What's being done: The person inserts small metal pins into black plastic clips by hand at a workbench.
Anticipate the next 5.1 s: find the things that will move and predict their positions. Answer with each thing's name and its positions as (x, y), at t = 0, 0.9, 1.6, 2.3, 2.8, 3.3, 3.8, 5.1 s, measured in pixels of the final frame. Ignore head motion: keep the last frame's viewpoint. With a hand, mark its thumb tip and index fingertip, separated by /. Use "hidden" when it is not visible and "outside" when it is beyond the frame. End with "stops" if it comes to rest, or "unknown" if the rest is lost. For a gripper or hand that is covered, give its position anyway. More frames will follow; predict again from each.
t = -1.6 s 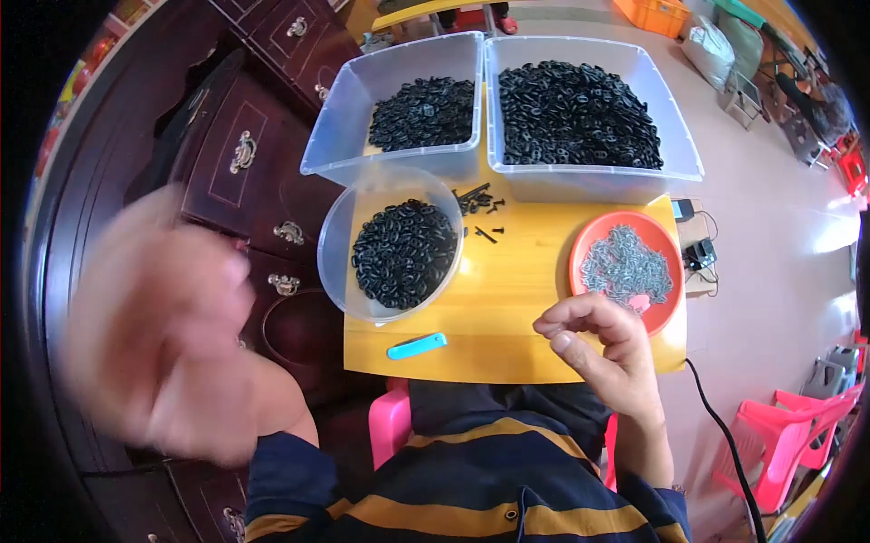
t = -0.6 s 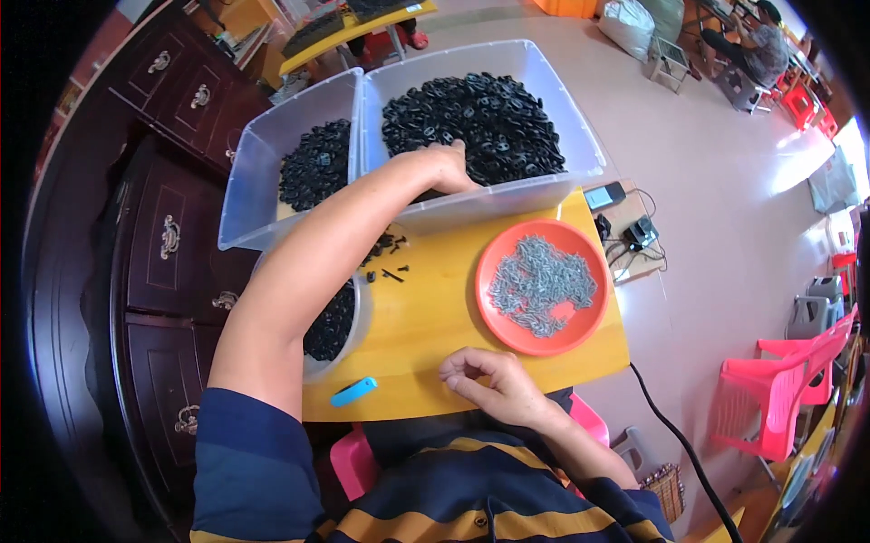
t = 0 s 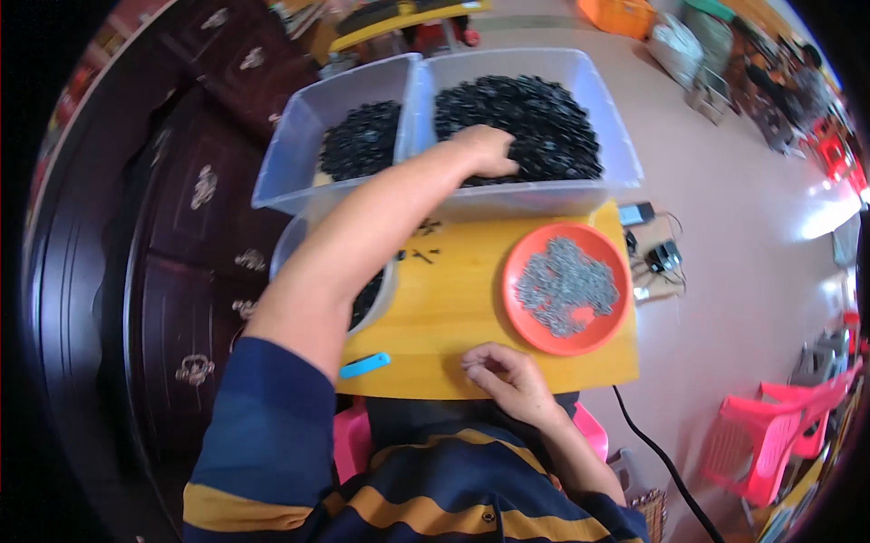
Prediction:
handful of black plastic clips: hidden hidden (484, 247) (476, 297) (464, 307) stops
left hand: (513, 170)/(506, 153) (518, 146)/(500, 134) (511, 245)/(501, 239) (484, 296)/(480, 274) (450, 309)/(451, 289) (430, 279)/(443, 263) (448, 316)/(445, 295) (452, 383)/(447, 376)
right hand: (469, 374)/(466, 366) (485, 369)/(479, 362) (491, 355)/(488, 341) (477, 354)/(491, 314) (488, 357)/(499, 321) (485, 353)/(491, 321) (508, 363)/(510, 340) (508, 382)/(508, 373)

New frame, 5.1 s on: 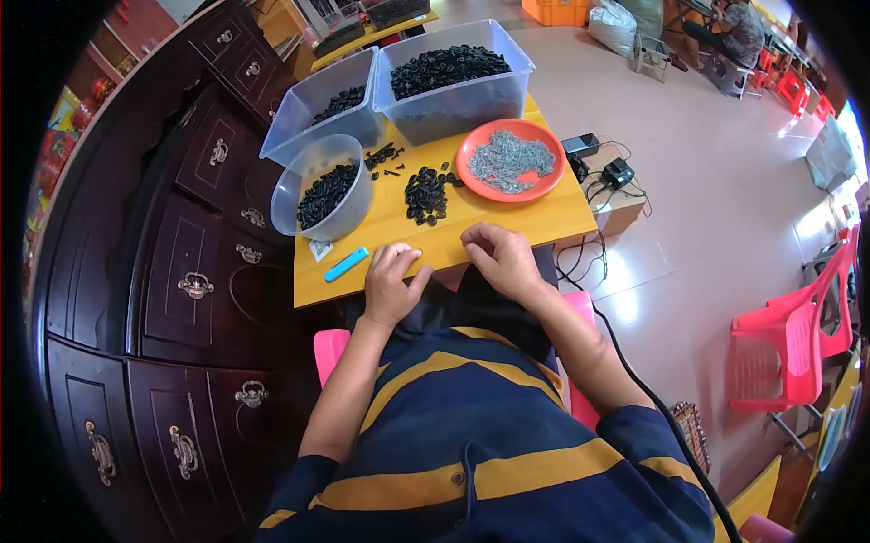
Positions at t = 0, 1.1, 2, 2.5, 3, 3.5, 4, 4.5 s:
black plastic clip: hidden (477, 227) (470, 238) (470, 238) (469, 238) (469, 238) (474, 234) (514, 209)
left hand: (424, 267)/(417, 255) (474, 217)/(478, 208) (474, 203)/(482, 191) (477, 205)/(484, 190) (481, 207)/(486, 191) (480, 206)/(478, 196) (486, 211)/(484, 202) (504, 210)/(498, 207)
right hand: (471, 246)/(470, 240) (483, 222)/(480, 220) (473, 234)/(466, 231) (474, 234)/(466, 230) (473, 234)/(466, 231) (473, 233)/(466, 230) (476, 230)/(470, 227) (518, 206)/(513, 200)

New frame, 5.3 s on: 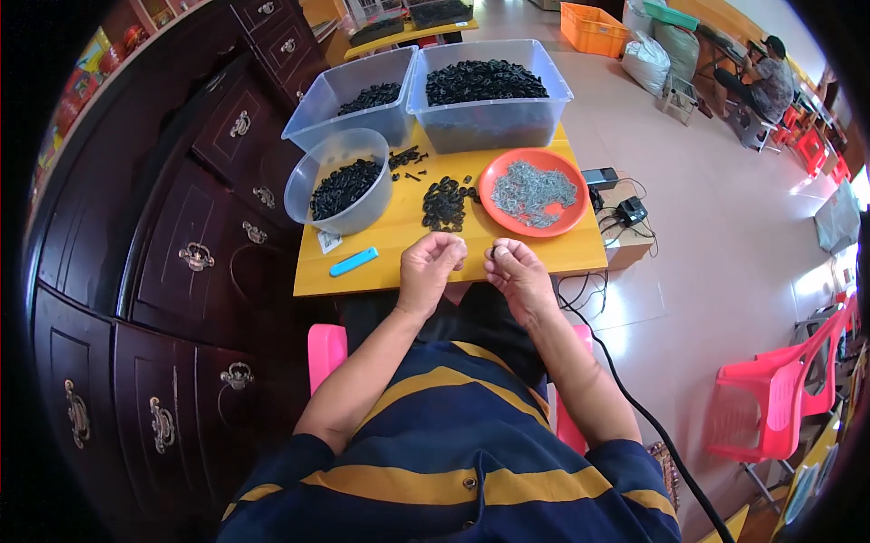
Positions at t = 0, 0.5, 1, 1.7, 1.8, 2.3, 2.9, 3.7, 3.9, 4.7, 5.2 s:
black plastic clip: (492, 252) (470, 265) (469, 267) (488, 251) (488, 252) (485, 253) (495, 249) (488, 247) (487, 247) (461, 267) (457, 271)
small black plastic clip piece: hidden hidden hidden (447, 233) (447, 233) (449, 232) (467, 257) (497, 297) (497, 299) (437, 262) (443, 268)
small metal pin: (461, 242) (463, 262) (466, 266) hidden hidden hidden hidden hidden hidden hidden hidden
left hand: (459, 245)/(462, 245) (456, 258)/(462, 256) (461, 263)/(462, 262) (437, 244)/(437, 229) (437, 243)/(438, 229) (448, 238)/(449, 229) (480, 267)/(475, 266) (494, 305)/(502, 289) (493, 304)/(496, 296) (441, 273)/(444, 256) (444, 281)/(448, 259)
right hand: (499, 247)/(497, 243) (476, 262)/(474, 258) (476, 263)/(478, 256) (494, 249)/(492, 243) (494, 248)/(492, 242) (492, 249)/(489, 244) (498, 246)/(495, 241) (494, 246)/(492, 242) (491, 246)/(489, 242) (468, 263)/(465, 257) (463, 267)/(460, 264)

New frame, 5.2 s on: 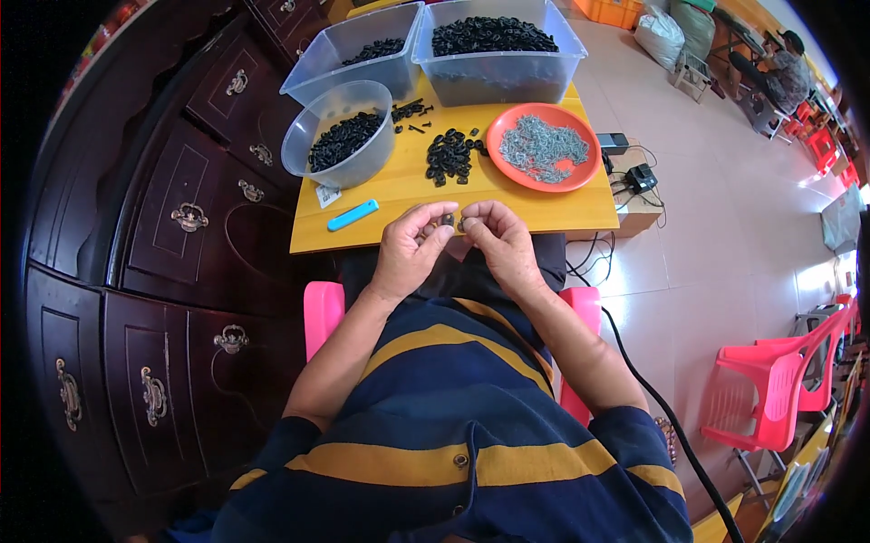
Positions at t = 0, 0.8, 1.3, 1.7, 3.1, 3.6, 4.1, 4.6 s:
left hand: (448, 233)/(453, 210) (450, 233)/(458, 210) (453, 234)/(462, 214) (463, 235)/(462, 203) (459, 233)/(460, 221) (459, 239)/(461, 225) (364, 89)/(370, 74) (453, 192)/(456, 182)
right hand: (469, 220)/(466, 216) (466, 225)/(462, 222) (465, 224)/(461, 230) (470, 219)/(459, 225) (467, 223)/(458, 233) (465, 225)/(459, 236) (457, 241)/(453, 244) (457, 239)/(454, 240)

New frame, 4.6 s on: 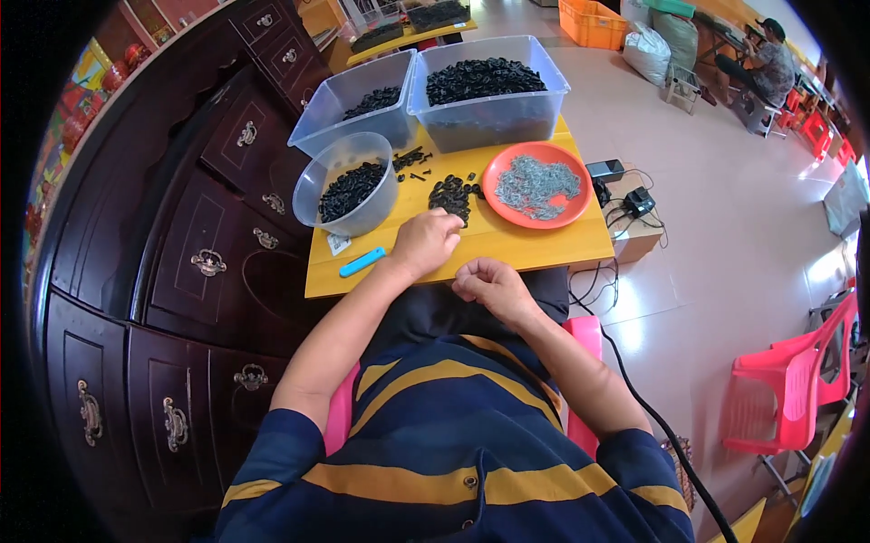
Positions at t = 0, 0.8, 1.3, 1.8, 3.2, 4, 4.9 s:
left hand: (456, 236)/(459, 226) (471, 229)/(470, 229) (481, 252)/(478, 249) (477, 244)/(476, 243) (525, 207)/(524, 207) (524, 205)/(524, 206) (526, 200)/(521, 198)
right hand: (461, 280)/(459, 282) (476, 259)/(474, 263) (494, 241)/(487, 247) (488, 246)/(487, 246) (459, 285)/(460, 285) stops

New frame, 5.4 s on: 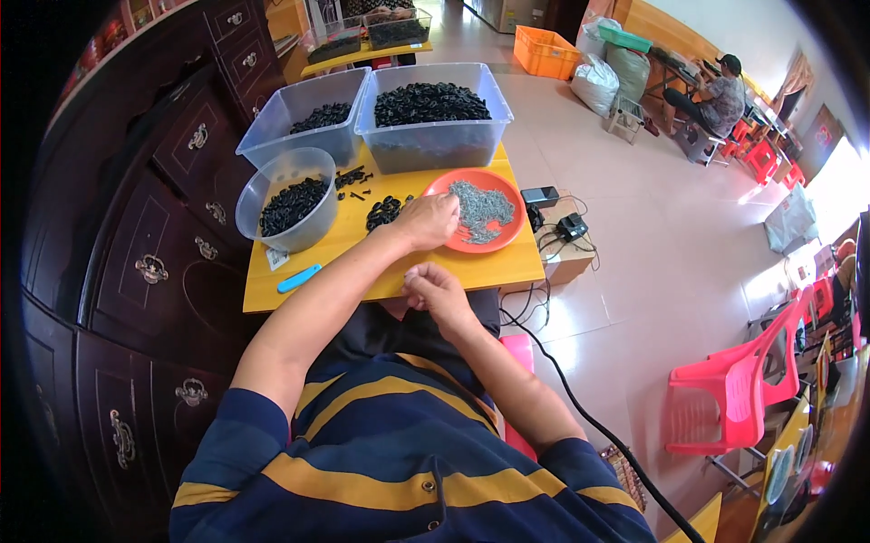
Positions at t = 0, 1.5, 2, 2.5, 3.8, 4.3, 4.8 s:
left hand: (455, 217)/(451, 216) (413, 268)/(416, 266) (406, 272)/(409, 268) (399, 280)/(398, 281) (394, 292)/(391, 290) stops
right hand: (408, 279)/(408, 279) (425, 267)/(423, 275) (422, 268)/(419, 280) (411, 278)/(410, 287) (405, 287)/(404, 299) (404, 287)/(406, 301) (408, 280)/(407, 292)

